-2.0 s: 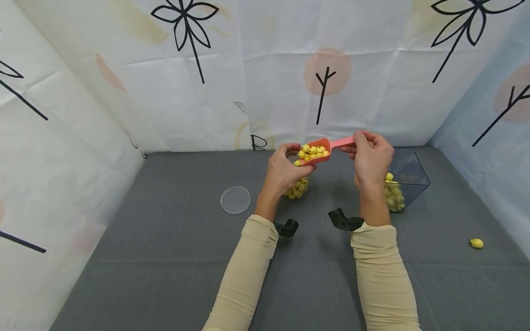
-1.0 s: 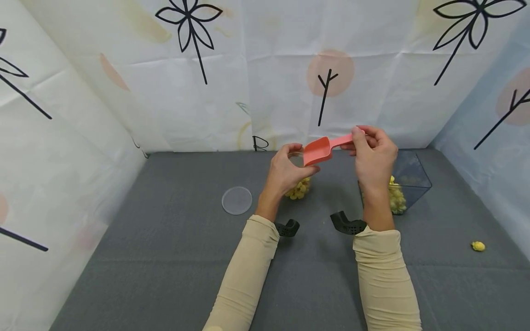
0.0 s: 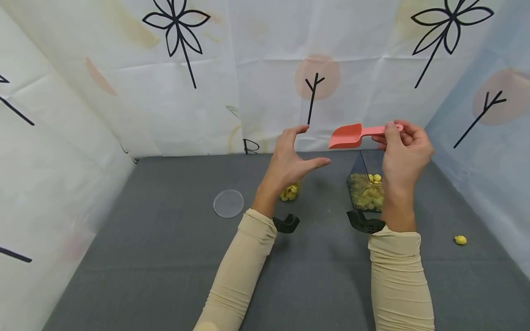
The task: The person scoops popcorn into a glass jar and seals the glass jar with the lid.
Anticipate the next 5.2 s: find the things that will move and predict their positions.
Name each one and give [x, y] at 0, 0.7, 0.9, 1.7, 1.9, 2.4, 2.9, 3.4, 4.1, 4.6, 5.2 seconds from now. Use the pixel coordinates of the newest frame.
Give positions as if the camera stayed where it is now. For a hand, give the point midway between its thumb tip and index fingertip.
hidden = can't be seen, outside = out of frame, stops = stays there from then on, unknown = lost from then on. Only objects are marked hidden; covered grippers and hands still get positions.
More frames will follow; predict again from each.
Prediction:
pink plastic scoop: [358, 134] [394, 138] [397, 144] [390, 168] [388, 169] [386, 172] [383, 175] [381, 176] [382, 176] [386, 173] [396, 172]
left hand: [318, 143] [359, 153] [366, 159] [374, 162] stops
right hand: [391, 120] [431, 119] [434, 124] [403, 145] [397, 149] [393, 154] [391, 156] [394, 156] [397, 155] [409, 152] [422, 155]

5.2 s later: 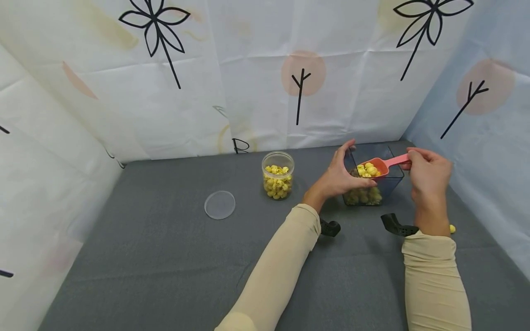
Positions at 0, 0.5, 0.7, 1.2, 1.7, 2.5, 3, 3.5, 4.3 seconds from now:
pink plastic scoop: [384, 165] [391, 163] [395, 161] [398, 158] [394, 151] [365, 138] [336, 139] [319, 143] [311, 149]
scoopful of yellow popcorn: [368, 170] [370, 167] [373, 164] [375, 159] [372, 152] [342, 140] [316, 141] [302, 146] [296, 151]
left hand: [365, 160] [365, 161] [365, 161] [365, 160] [350, 148] [327, 142] [297, 146] [287, 152] [286, 158]
right hand: [409, 148] [419, 150] [424, 150] [429, 149] [425, 142] [395, 127] [363, 126] [347, 131] [339, 133]

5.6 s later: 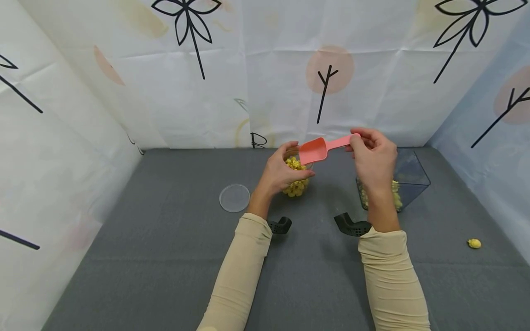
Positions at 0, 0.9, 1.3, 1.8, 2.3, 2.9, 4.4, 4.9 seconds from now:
pink plastic scoop: [323, 147] [384, 137] [416, 141] [418, 155] [404, 171] [404, 180] stops
right hand: [354, 131] [419, 126] [454, 131] [450, 141] [425, 151] [421, 152] unknown

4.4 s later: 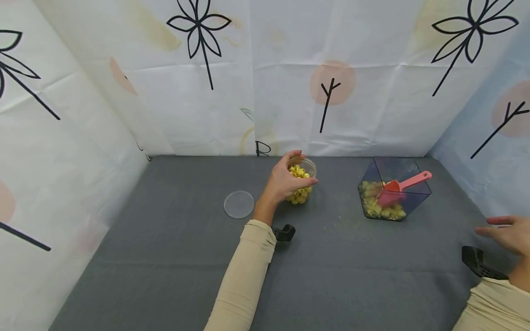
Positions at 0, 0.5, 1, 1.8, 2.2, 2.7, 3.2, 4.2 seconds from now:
left hand: [309, 165] [309, 165] [309, 164] [308, 163] [301, 164] [281, 167] [261, 172] [239, 187]

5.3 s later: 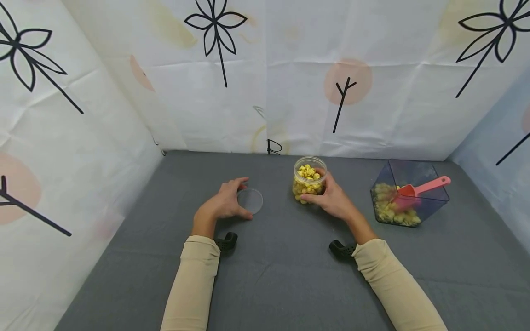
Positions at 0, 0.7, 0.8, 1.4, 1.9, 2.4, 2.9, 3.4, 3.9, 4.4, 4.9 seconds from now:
round translucent lid: [249, 200] [255, 188] [258, 184] [273, 174] [280, 173] [280, 168] [292, 160] [300, 156] [308, 158] [315, 166] [315, 167]
left hand: [249, 196] [253, 180] [255, 176] [272, 167] [279, 166] [279, 160] [291, 154] [300, 152] [313, 154] [321, 163] [320, 165]

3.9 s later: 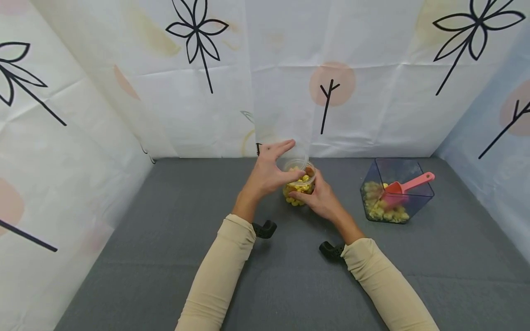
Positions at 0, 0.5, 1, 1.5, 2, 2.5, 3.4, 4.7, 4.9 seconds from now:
round translucent lid: [292, 161] [300, 168] [301, 169] stops
left hand: [300, 156] [308, 164] [308, 167] [309, 168] [308, 168] [292, 158] [305, 182] stops
right hand: [297, 178] [296, 181] [297, 180] [299, 180] [298, 180] [306, 175] [298, 163] [302, 163] [303, 164]

